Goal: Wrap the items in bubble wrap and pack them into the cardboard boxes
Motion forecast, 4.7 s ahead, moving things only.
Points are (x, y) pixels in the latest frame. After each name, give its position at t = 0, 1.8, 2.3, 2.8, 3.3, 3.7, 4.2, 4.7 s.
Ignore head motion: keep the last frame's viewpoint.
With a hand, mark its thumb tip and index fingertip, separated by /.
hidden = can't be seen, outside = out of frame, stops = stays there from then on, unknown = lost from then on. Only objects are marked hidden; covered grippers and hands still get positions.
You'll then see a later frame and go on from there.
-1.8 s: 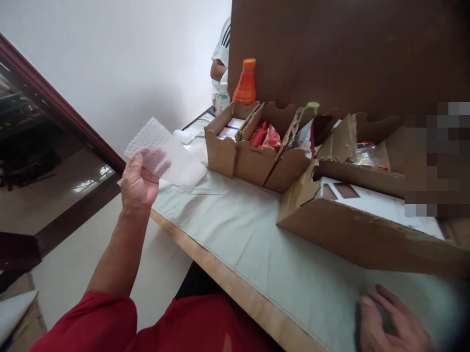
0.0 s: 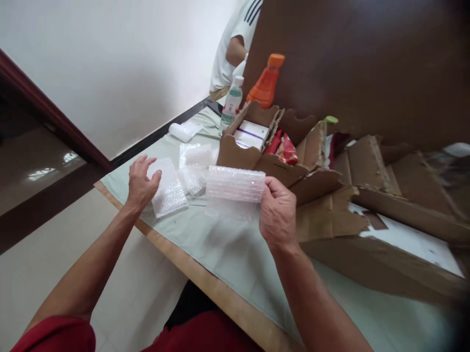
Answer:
clear bubble wrap sheet: (235, 192) (177, 193) stops
long clear bubble wrap strip: (185, 130) (151, 123) (240, 241) (348, 334) (335, 321) (336, 322) (327, 313) outside
left hand: (161, 172)/(160, 161) (136, 90)/(150, 96) (233, 227)/(236, 223) (285, 276)/(277, 277) (315, 318)/(319, 288) (289, 306)/(295, 281) (279, 273)/(270, 263) (301, 292)/(304, 290)
right hand: (255, 178)/(248, 185) (231, 196)/(224, 196) (256, 299)/(235, 247) outside/(387, 344) (306, 309)/(307, 280) outside outside/(398, 348) outside

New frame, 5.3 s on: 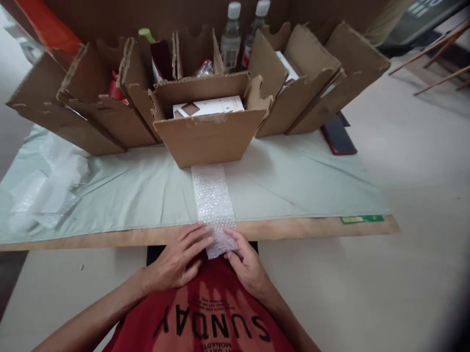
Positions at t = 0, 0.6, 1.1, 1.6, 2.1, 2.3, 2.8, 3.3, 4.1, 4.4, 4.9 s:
long clear bubble wrap strip: (214, 208) (207, 203) (208, 202) (208, 198) (209, 193) (207, 195) (204, 189) (197, 208) (201, 161) (177, 91) (165, 101)
left hand: (196, 256)/(215, 240) (198, 229)/(199, 212) (205, 238)/(210, 230) (200, 226)/(201, 212) (196, 208)/(198, 197) (199, 220)/(202, 206) (191, 198)/(191, 187) (195, 210)/(197, 194) (175, 186)/(179, 173) (167, 178)/(174, 180) (163, 180)/(171, 182)
right hand: (228, 251)/(221, 232) (226, 226)/(229, 207) (222, 222)/(221, 208) (221, 219)/(214, 212) (217, 218)/(214, 209) (220, 212)/(212, 208) (214, 202)/(208, 193) (208, 212)/(207, 204) (211, 154)/(212, 145) (181, 71)/(195, 73) (161, 102)/(157, 100)

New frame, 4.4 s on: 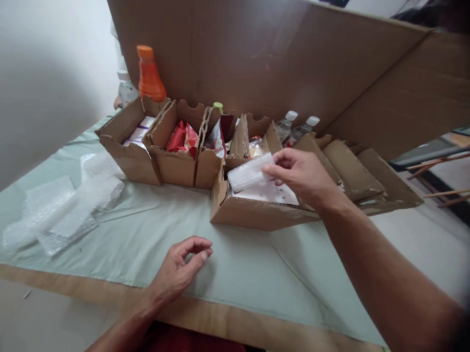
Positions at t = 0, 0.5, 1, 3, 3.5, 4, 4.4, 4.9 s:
long clear bubble wrap strip: (250, 173) (232, 173) (231, 185) hidden (272, 236) hidden hidden hidden
cardboard box holding a white carton: (264, 198) (264, 198) (264, 198) (315, 241) (314, 225) (340, 216) (315, 181) (308, 167)
left hand: (208, 249)/(210, 247) (199, 245)/(202, 244) (201, 242)/(205, 239) (260, 285)/(251, 238) (272, 304)/(274, 261) (297, 286)/(310, 247) (285, 239)/(290, 207) (248, 300)/(264, 281)
right hand: (263, 164)/(272, 167) (228, 173)/(223, 168) (230, 177)/(226, 176) unknown

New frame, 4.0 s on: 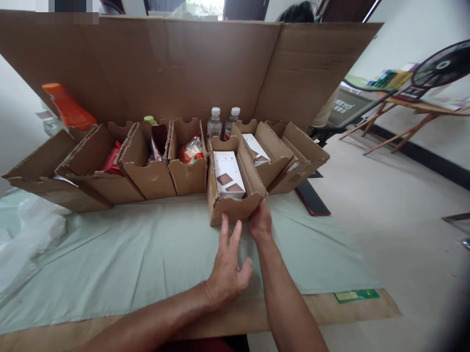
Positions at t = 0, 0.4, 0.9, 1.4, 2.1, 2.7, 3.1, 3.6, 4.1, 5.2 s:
clear bubble wrap sheet: (18, 258) (18, 258) (18, 258) (18, 258) (18, 258) (18, 258) (18, 258) (18, 258) outside (194, 259)
cardboard box holding a white carton: (231, 186) (227, 162) (220, 142) stops
cardboard box holding a bag of biscuits: (188, 156) (188, 156) (188, 156) (180, 160) (225, 225) (197, 200) (200, 190) (191, 196) stops
left hand: (243, 259)/(239, 220) (233, 221)/(230, 191) (205, 289)/(217, 266) (166, 281)/(176, 274) (157, 257)/(157, 235) (171, 241)/(155, 216) (173, 232)/(157, 206) (38, 264)/(33, 249) outside (173, 286)/(182, 270)

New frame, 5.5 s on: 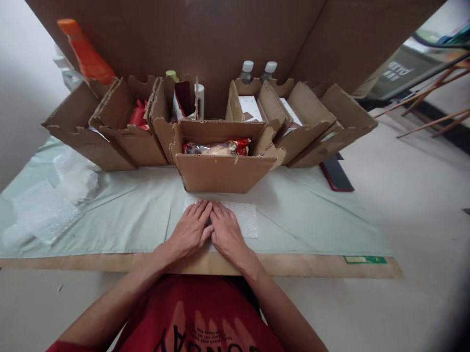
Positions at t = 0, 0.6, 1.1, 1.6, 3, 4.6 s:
clear bubble wrap sheet: (222, 219) (215, 215) (217, 243) (217, 238) (216, 227) (215, 245)
left hand: (211, 226)/(212, 206) (187, 216)/(184, 207) (196, 210)/(201, 200) (193, 287)/(209, 259) (202, 244)/(203, 226) (214, 243)/(214, 237)
right hand: (215, 222)/(209, 206) (247, 210)/(245, 204) (239, 266)/(237, 244) (242, 264)/(231, 257) (229, 258)/(217, 245) (222, 247)/(224, 225)

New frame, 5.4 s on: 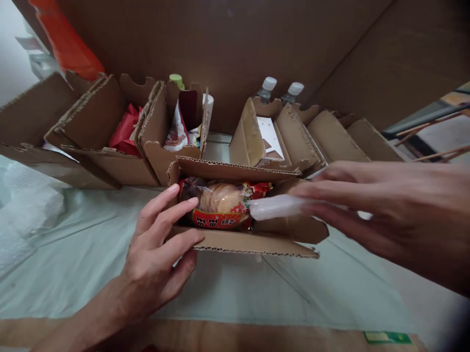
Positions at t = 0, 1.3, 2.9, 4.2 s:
cardboard box holding a bag of biscuits: (239, 210) (182, 252) (255, 223) (226, 145)

